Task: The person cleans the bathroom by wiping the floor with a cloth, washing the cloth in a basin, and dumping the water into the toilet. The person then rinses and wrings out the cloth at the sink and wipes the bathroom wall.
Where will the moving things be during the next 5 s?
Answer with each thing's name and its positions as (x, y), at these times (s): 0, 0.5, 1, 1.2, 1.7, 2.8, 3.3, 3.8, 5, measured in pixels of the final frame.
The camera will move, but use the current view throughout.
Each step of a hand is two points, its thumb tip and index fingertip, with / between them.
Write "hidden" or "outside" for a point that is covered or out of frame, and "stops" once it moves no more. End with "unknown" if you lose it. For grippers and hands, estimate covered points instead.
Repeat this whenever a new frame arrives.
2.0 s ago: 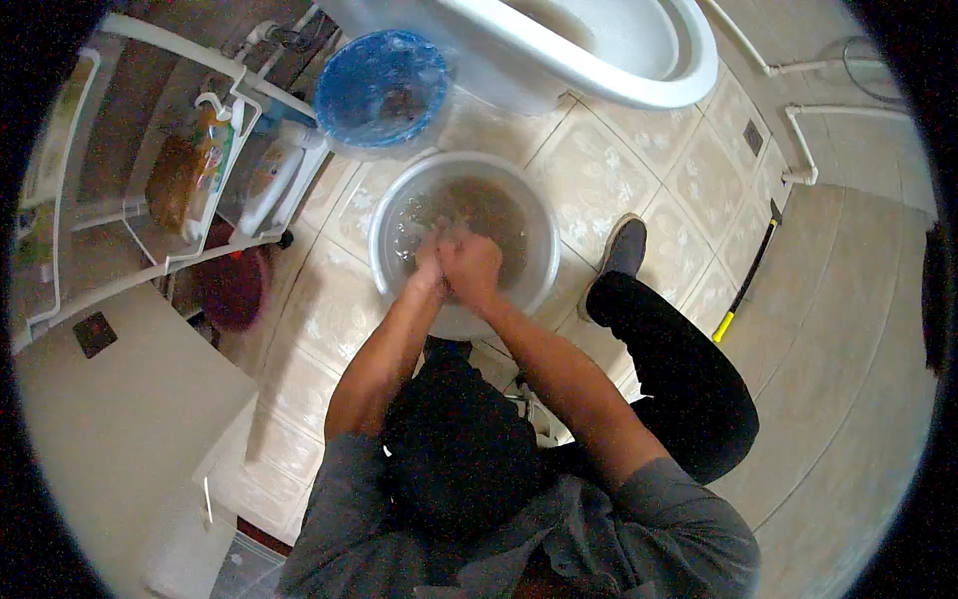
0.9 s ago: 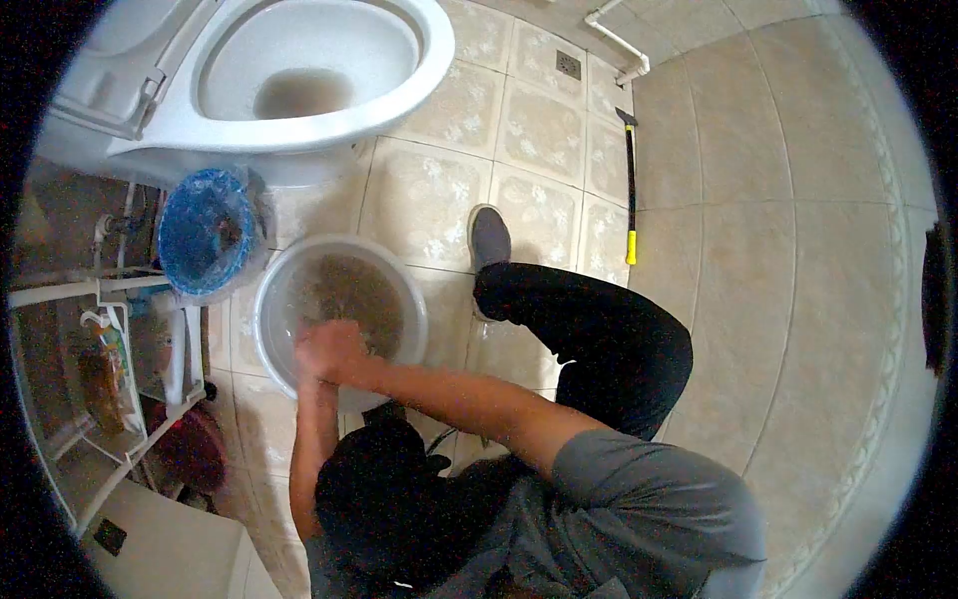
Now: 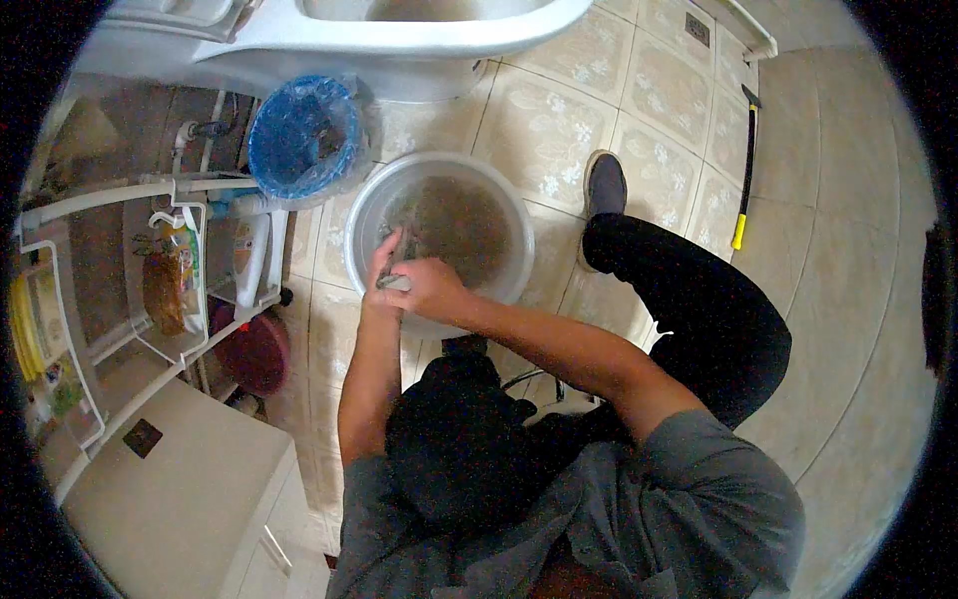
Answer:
gray cleaning cloth: (398, 262) (428, 268) (404, 252) (405, 253) (436, 267) (431, 269) (431, 244) (429, 266) (431, 281)
left hand: (396, 232)/(415, 221) (398, 246)/(426, 240) (381, 229)/(409, 225) (387, 231)/(414, 218) (405, 251)/(427, 248) (410, 245)/(431, 244) (426, 263)/(416, 232) (398, 259)/(405, 226) (433, 234)/(439, 228)
right hand: (381, 298)/(387, 280) (436, 229)/(443, 224) (391, 293)/(396, 281) (378, 293)/(400, 286) (437, 232)/(444, 227) (432, 230)/(441, 229) (439, 247)/(430, 243) (442, 208)/(409, 245) (427, 310)/(435, 310)

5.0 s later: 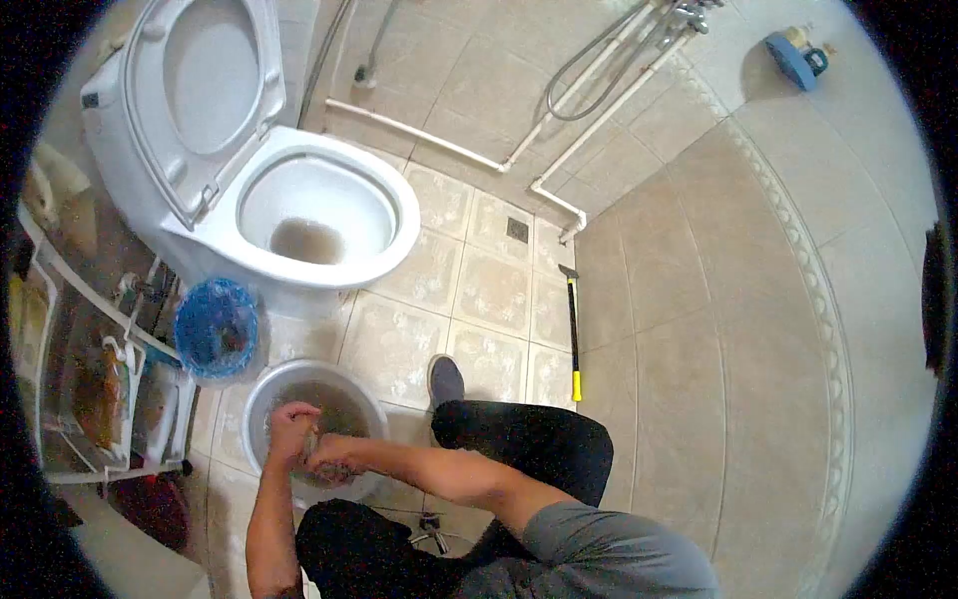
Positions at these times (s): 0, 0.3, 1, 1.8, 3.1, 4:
gray cleaning cloth: (314, 452) (305, 447) (298, 461) (274, 476) (317, 418) (362, 330)
white plastic basin: (314, 427) (314, 427) (314, 427) (315, 435) (458, 360) (444, 143)
left hand: (313, 417)/(317, 414) (291, 409)/(296, 407) (295, 424)/(296, 405) (237, 441)/(236, 440) (301, 336)/(322, 328) (290, 298)/(305, 282)
right hand: (313, 474)/(319, 475) (302, 456)/(308, 449) (297, 473)/(301, 477) (348, 415)/(355, 389) (557, 414)/(538, 400) (505, 167)/(502, 169)

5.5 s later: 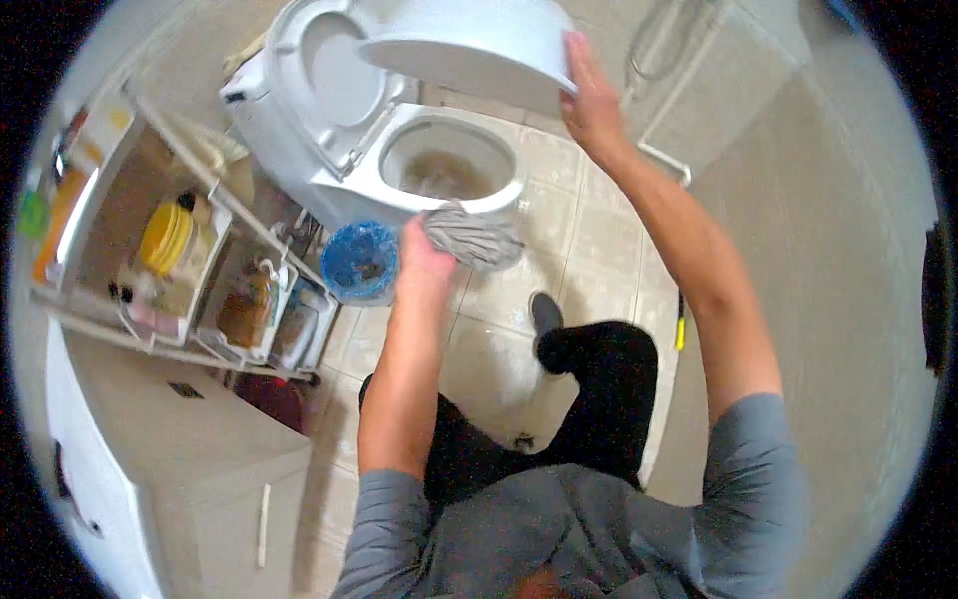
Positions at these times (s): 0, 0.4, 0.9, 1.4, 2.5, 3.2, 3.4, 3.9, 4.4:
gray cleaning cloth: (472, 238) (377, 265) (404, 366) (454, 221) hidden (415, 326) (420, 311) (481, 347) (481, 347)
white plastic basin: (472, 45) (509, 61) (581, 220) (553, 318) (558, 329) (552, 305) (539, 313) (473, 346) (451, 310)
left hand: (424, 208)/(444, 199) (404, 216)/(415, 212) (497, 255)/(493, 260) (554, 225)/(552, 216) (499, 230)/(493, 225) (446, 284)/(464, 287) (454, 292)/(478, 293) (375, 344)/(352, 327) (376, 343)/(360, 323)
right hand: (569, 92)/(572, 38) (577, 108)/(590, 73) (616, 255)/(618, 254) (603, 335)/(605, 337) (605, 337)/(608, 340) (601, 328)/(599, 325) (599, 314)/(593, 310) (544, 336)/(539, 327) (520, 281)/(511, 268)

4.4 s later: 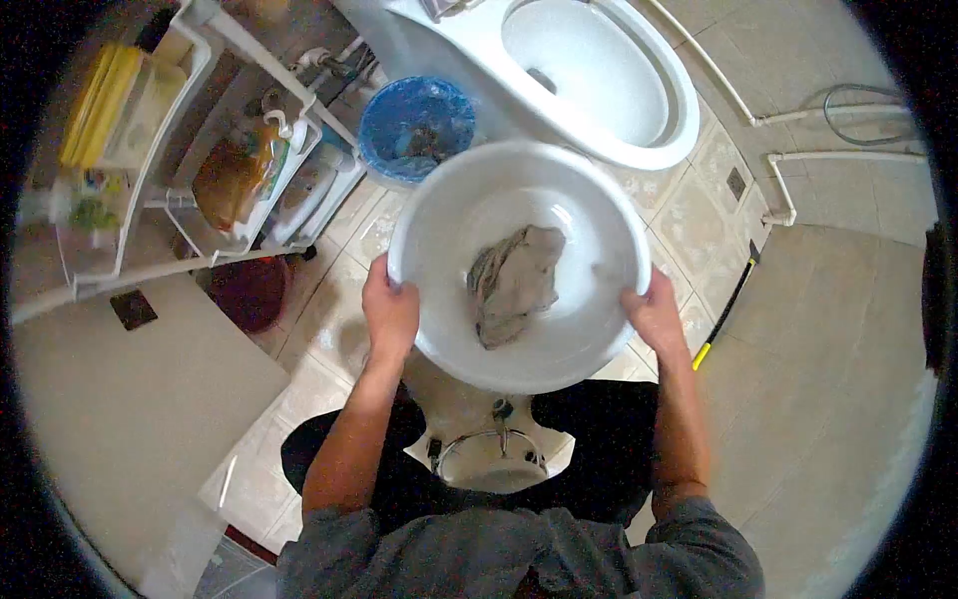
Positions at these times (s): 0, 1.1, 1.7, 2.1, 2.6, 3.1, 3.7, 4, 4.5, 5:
gray cleaning cloth: (515, 282) (515, 282) (515, 282) (515, 282) (148, 523) (100, 525) (118, 543) stops
white plastic basin: (518, 267) hidden (101, 541) (99, 544) (99, 544) (99, 544) hidden (105, 547) stops

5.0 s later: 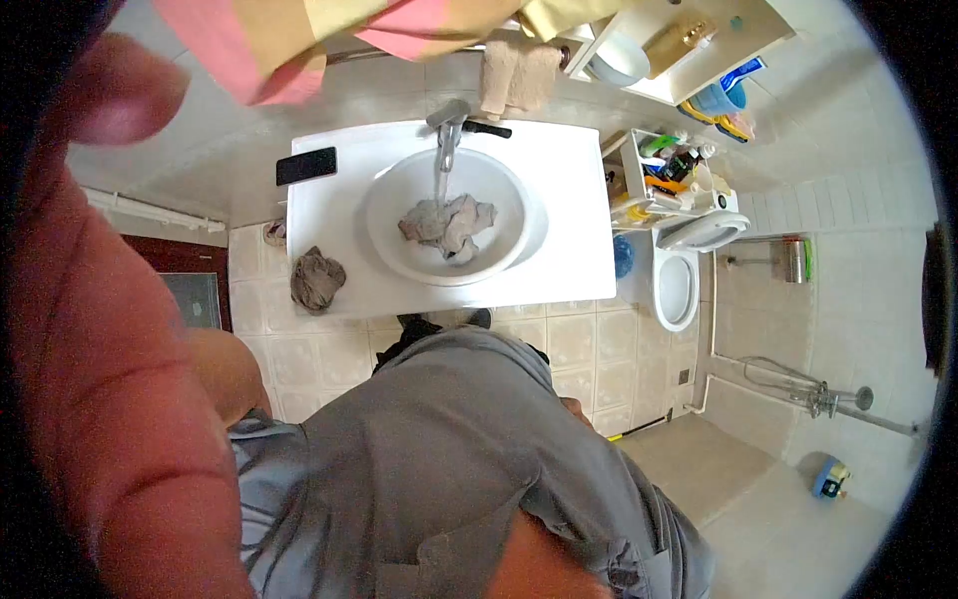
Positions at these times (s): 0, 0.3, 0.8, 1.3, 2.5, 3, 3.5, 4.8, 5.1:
left hand: (194, 432)/(244, 366) (369, 381)/(428, 301) (70, 254)/(76, 196) (368, 301)/(364, 290) (413, 257)/(414, 251) (423, 262)/(425, 256) (439, 228)/(437, 228) (401, 219)/(403, 213) (411, 220)/(413, 215)
right hand: (548, 405)/(552, 406) (557, 379)/(554, 378) (552, 359)/(549, 360) (556, 356)/(554, 356) (559, 367)/(555, 366) (549, 358)/(547, 360) (527, 379)/(528, 376) (537, 291)/(538, 293) (541, 306)/(542, 309)

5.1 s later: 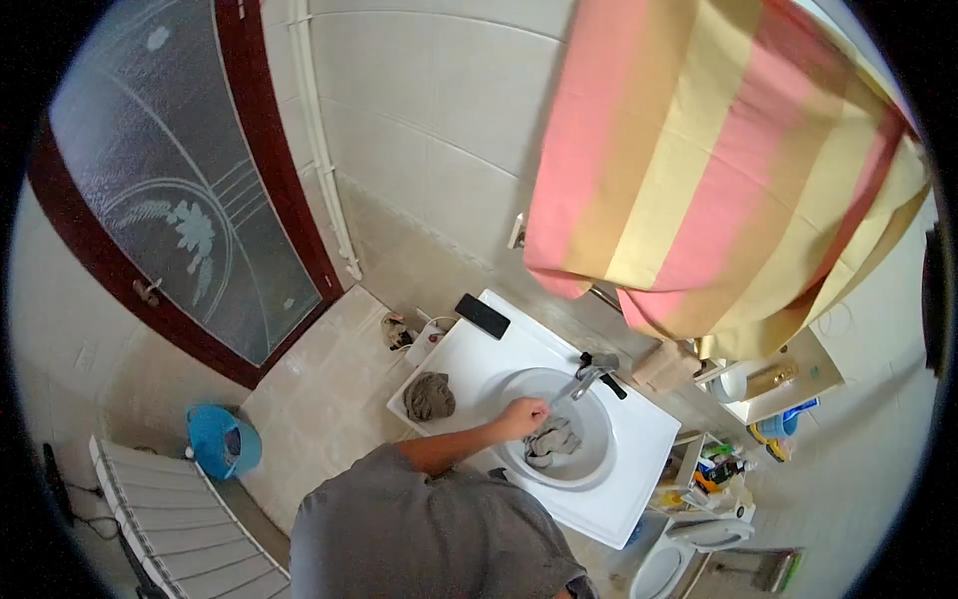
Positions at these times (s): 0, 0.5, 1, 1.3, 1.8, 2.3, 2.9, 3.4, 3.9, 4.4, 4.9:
left hand: (545, 416)/(547, 414) (547, 404)/(557, 394) (572, 439)/(586, 423) (641, 415)/(681, 384) (657, 461)/(710, 452) (695, 415)/(758, 392) (689, 462)/(739, 451) (622, 395)/(637, 376) (510, 420)/(511, 417) (545, 435)/(549, 433) (544, 391)/(546, 393)
right hand: (563, 529)/(561, 531) (588, 555)/(579, 561) (626, 510)/(627, 503) (621, 520)/(622, 515) (603, 526)/(598, 530) (588, 528)/(588, 524) (594, 525)/(595, 521) (536, 581)/(534, 581) (535, 585)/(531, 587) (553, 587)/(549, 586) (491, 590)/(488, 589)

